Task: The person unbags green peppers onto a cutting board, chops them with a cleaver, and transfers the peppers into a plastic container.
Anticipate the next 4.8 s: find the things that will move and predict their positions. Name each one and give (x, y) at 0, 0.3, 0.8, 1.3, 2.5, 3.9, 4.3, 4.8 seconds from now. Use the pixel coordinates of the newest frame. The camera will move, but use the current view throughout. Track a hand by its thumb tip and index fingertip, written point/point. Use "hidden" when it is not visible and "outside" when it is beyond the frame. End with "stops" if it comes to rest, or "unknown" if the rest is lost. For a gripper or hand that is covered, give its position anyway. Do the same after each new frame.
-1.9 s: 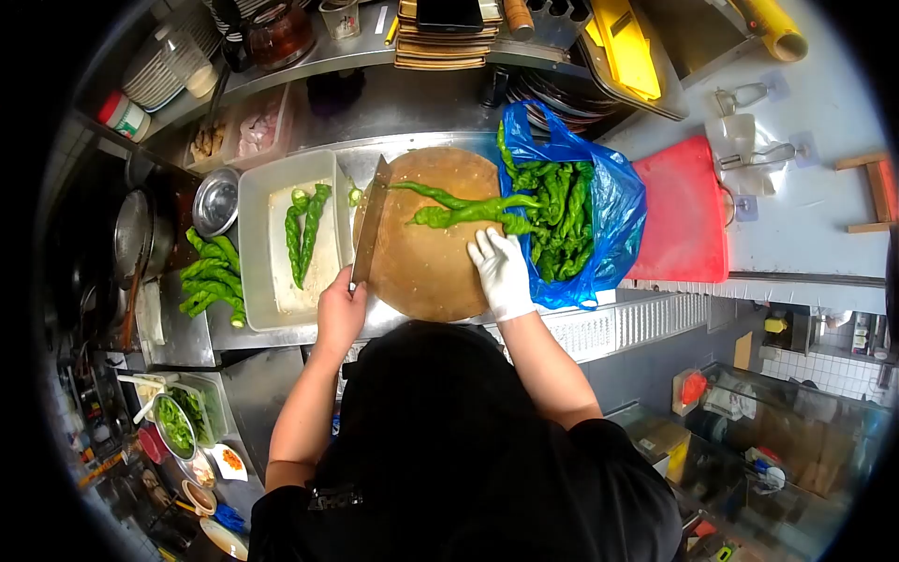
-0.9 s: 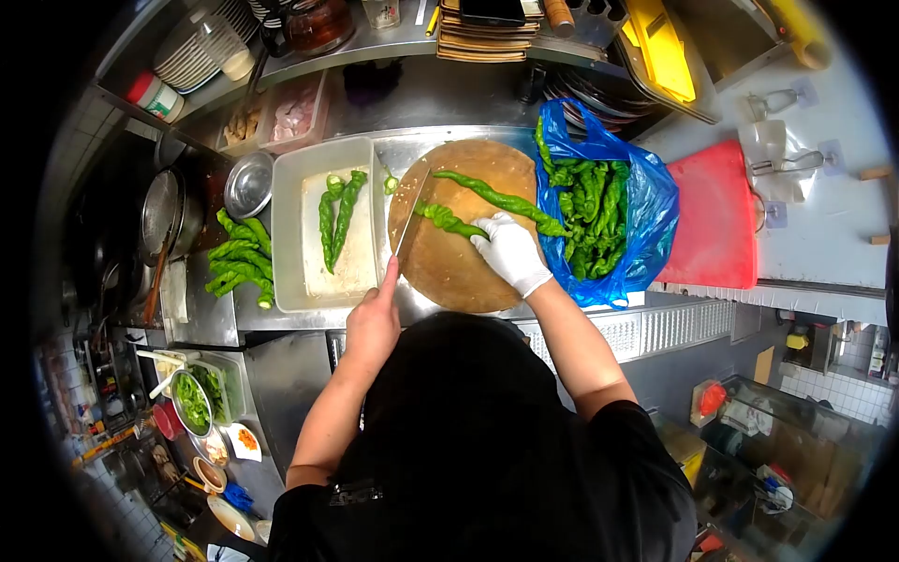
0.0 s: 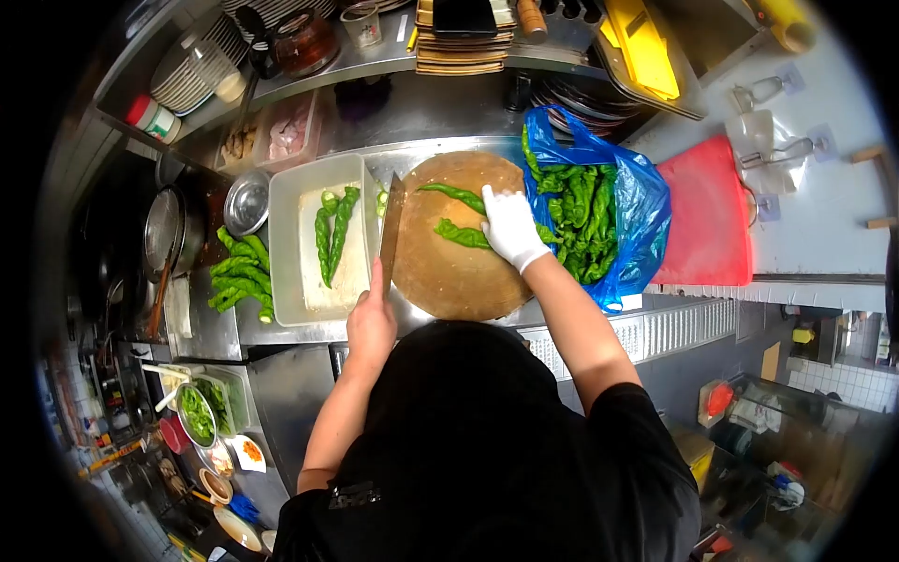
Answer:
steel cleaver: (391, 229) (389, 231) (388, 229) (401, 189) (295, 257) (414, 216) stops
long green pepper: (468, 236) (468, 236) (468, 236) (468, 236) (374, 246) (304, 231) stops
long green pepper: (478, 205) (487, 161) (451, 210) (464, 203) (392, 226) (320, 241) stops
curved green pepper: hidden hidden hidden hidden hidden (614, 195) (602, 233) (564, 256)
dark green pepper: hidden hidden hidden hidden hidden hidden (636, 245) (587, 273)
left hand: (381, 303)/(374, 259) (381, 303)/(370, 259) (381, 303)/(370, 257) (381, 283)/(381, 238) (314, 308)/(291, 275) (397, 282)/(388, 238) stops
right hand: (488, 219)/(488, 189) (480, 184)/(483, 157) (461, 247)/(470, 207) (496, 218)/(484, 195) (374, 243)/(369, 247) (602, 200)/(624, 194) (636, 258)/(616, 238) (597, 273)/(575, 264)

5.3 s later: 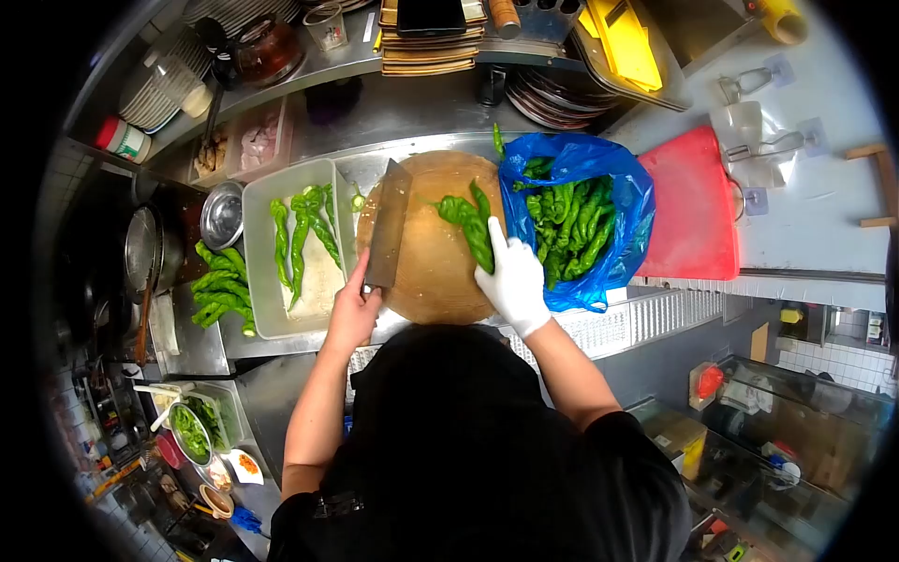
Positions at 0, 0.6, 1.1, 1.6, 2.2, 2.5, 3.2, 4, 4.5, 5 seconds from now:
steel cleaver: (388, 225) (410, 217) (408, 226) (378, 226) (382, 213) (392, 218) (323, 229) (197, 362) (344, 231) (374, 193)
curved green pepper: (469, 228) (453, 211) (457, 211) (417, 191) (417, 191) (417, 191) (435, 241) (296, 284) (308, 273) (308, 273)
dark green pepper: (482, 204) (474, 197) (474, 191) (482, 204) (455, 207) (456, 212) (465, 203) (307, 281) (324, 270) (324, 270)
left hand: (377, 296)/(365, 251) (390, 304)/(390, 261) (389, 301)/(385, 253) (375, 298)/(360, 254) (378, 299)/(367, 254) (382, 296)/(376, 252) (341, 316)/(310, 276) (253, 408)/(214, 403) (346, 318)/(324, 275) (356, 258)/(355, 216)
right hand: (484, 265)/(495, 220) (471, 248)/(463, 215) (470, 234)/(473, 205) (482, 198)/(482, 177) (456, 200)/(451, 193) (455, 209)/(451, 200) (442, 259)/(469, 200) (295, 266)/(285, 271) (432, 248)/(421, 239) (585, 249)/(598, 233)

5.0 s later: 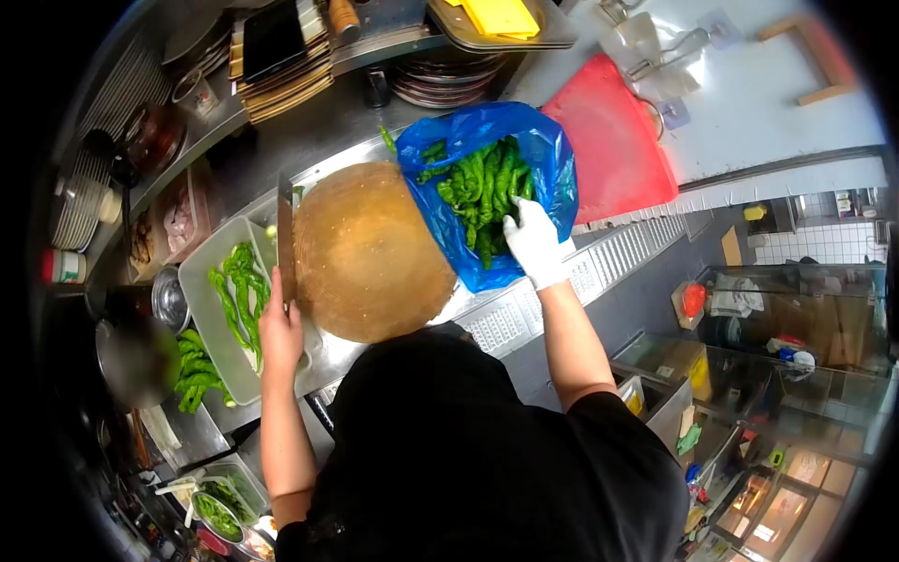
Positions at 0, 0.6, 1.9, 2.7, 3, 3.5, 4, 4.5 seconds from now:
steel cleaver: (285, 236) (325, 261) (306, 272) (297, 265) (307, 277) (303, 277) (308, 269) (288, 281)
thick wrinkled green pepper: hidden hidden (390, 278) (337, 251) (331, 252) (347, 256) (333, 298) (333, 298)
long green pepper: hidden hidden (382, 213) (382, 213) (382, 213) (382, 213) (382, 213) (332, 241)
left hand: (291, 303)/(274, 264) (333, 336)/(312, 296) (323, 343)/(299, 307) (317, 362)/(295, 321) (324, 361)/(302, 325) (320, 358)/(299, 321) (320, 353)/(301, 314) (310, 349)/(281, 316)
right hand: (508, 217)/(516, 197) (475, 213)/(518, 168) (439, 256)/(447, 226) (391, 236)/(392, 214) (387, 233)/(391, 211) (400, 245)/(408, 224) (426, 234)/(415, 210) (362, 232)/(336, 210)

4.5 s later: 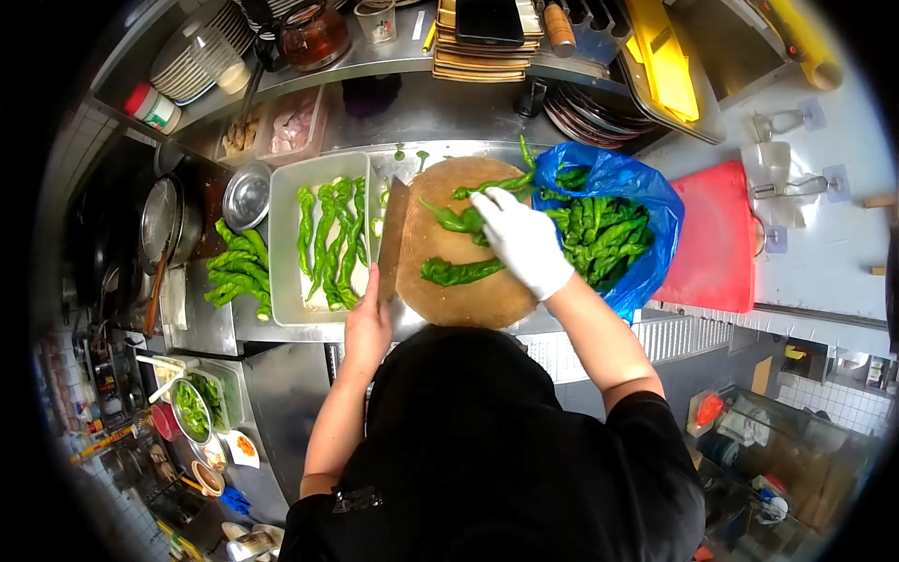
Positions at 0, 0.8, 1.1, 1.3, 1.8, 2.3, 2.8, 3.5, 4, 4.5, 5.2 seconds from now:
steel cleaver: (392, 235) (413, 226) (404, 223) (417, 225) (420, 235) (404, 232) (404, 234) (411, 241) (412, 236) (379, 219) (405, 221)
long green pepper: (466, 221) (459, 212) (460, 208) (462, 208) (462, 208) (465, 261) stops
slender green pepper: hidden (529, 222) (529, 222) (529, 222) (529, 222) (529, 222) (492, 223) (454, 211) (460, 241) stops
thin green pepper: (493, 185) (493, 185) (493, 185) (493, 185) (493, 185) (493, 185) (493, 185) (493, 185) (485, 191) (431, 163) (454, 206)
left hand: (382, 306)/(370, 263) (389, 322)/(392, 276) (380, 315)/(381, 268) (385, 316)/(391, 272) (390, 312)/(395, 268) (382, 314)/(381, 266) (385, 318)/(382, 274) (380, 324)/(386, 281) (386, 314)/(388, 271) (376, 308)/(363, 265) (384, 293)/(383, 248)
right hand: (493, 225)/(480, 195) (465, 209)/(464, 195) (470, 206)/(468, 193) (473, 205)/(473, 200) (474, 204)/(475, 197) (478, 262)/(479, 262) (517, 220)/(514, 216) (475, 207)/(475, 202) (505, 186)/(497, 168) (447, 177)/(440, 151) (461, 213)/(464, 200)

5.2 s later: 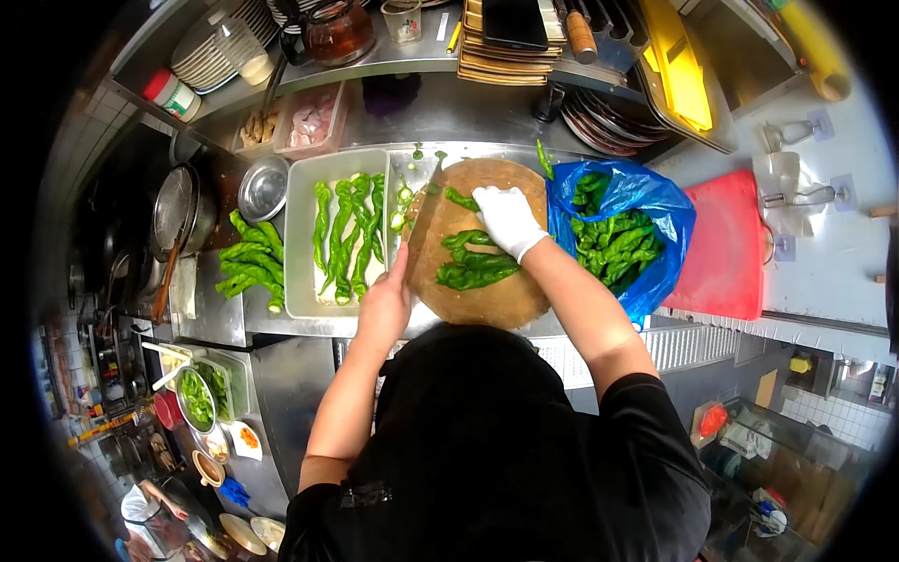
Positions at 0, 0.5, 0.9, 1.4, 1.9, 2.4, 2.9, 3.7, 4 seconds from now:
steel cleaver: (424, 218) (306, 243) (242, 316) (241, 345) (256, 298) (394, 238) (451, 248) (447, 252) (424, 246)
thick wrinkled green pepper: (478, 275) (447, 261) (418, 232) (333, 294) (344, 278) hidden hidden hidden hidden
long green pepper: (485, 260) (465, 243) (441, 217) (347, 285) (357, 273) hidden hidden hidden hidden
slender green pepper: (472, 239) (450, 230) (435, 205) (351, 282) (366, 266) hidden hidden hidden hidden
thin green pepper: (473, 205) (458, 216) (439, 195) (354, 276) (373, 259) hidden hidden hidden hidden
pair of green peppers: hidden hidden hidden hidden hidden hidden hidden (603, 265) (504, 240)
left hand: (400, 288)/(401, 244) (324, 324)/(292, 288) (281, 377)/(242, 359) (290, 404)/(253, 393) (294, 369)/(256, 348) (375, 323)/(364, 280) (415, 314)/(421, 271) (418, 315)/(418, 272) (410, 315)/(400, 271)
right hand: (479, 213)/(482, 200) (487, 269)/(471, 206) (468, 225)/(449, 178) (370, 268)/(325, 274) (414, 271)/(399, 271) (499, 236)/(492, 236) (627, 250)/(627, 233) (614, 266)/(611, 239) (495, 241)/(513, 213)

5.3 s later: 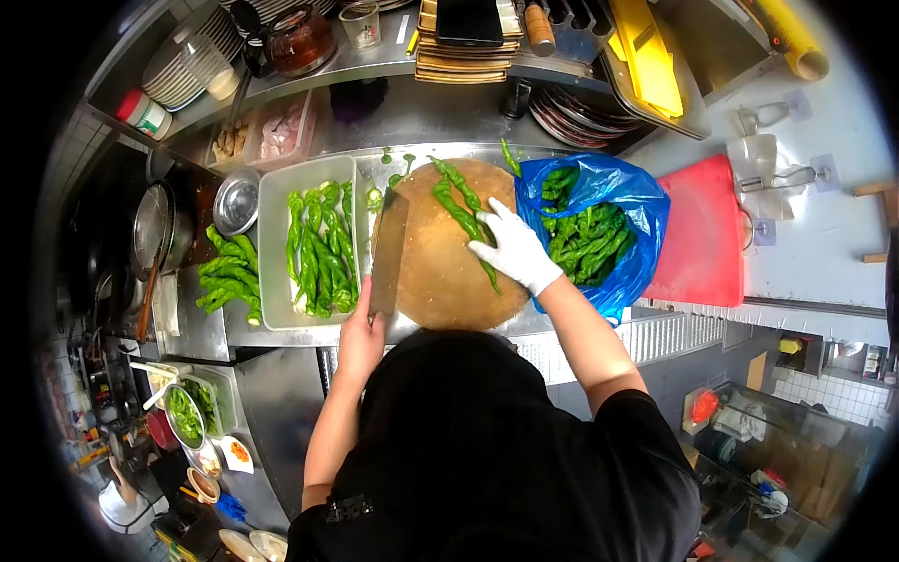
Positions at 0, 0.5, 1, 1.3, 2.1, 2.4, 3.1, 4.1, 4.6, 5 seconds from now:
steel cleaver: (388, 250) (390, 250) (414, 231) (424, 228) (436, 218) (392, 228) (219, 344) (413, 217) (428, 241) (427, 242)
pair of green peppers: (466, 208) (472, 210) (474, 212) (482, 207) (473, 236) (474, 243) (292, 274) (347, 254) stops
handful of green peppers: hidden hidden hidden hidden hidden hidden hidden (581, 235) (578, 227) (615, 227)
left hand: (379, 320)/(365, 276) (378, 319)/(366, 274) (374, 318)/(386, 275) (374, 309)/(391, 268) (398, 290)/(411, 247) (373, 305)/(366, 263) (273, 407)/(235, 397) (387, 278)/(383, 236) (405, 309)/(399, 264) (404, 307)/(397, 263)
right hand: (479, 245)/(482, 219) (482, 249)/(487, 227) (496, 241)/(495, 230) (503, 219)/(505, 216) (497, 260)/(495, 252) (503, 265)/(503, 253) (289, 255)/(282, 265) (574, 246)/(596, 210) (571, 231)/(566, 216) (611, 246)/(615, 217)

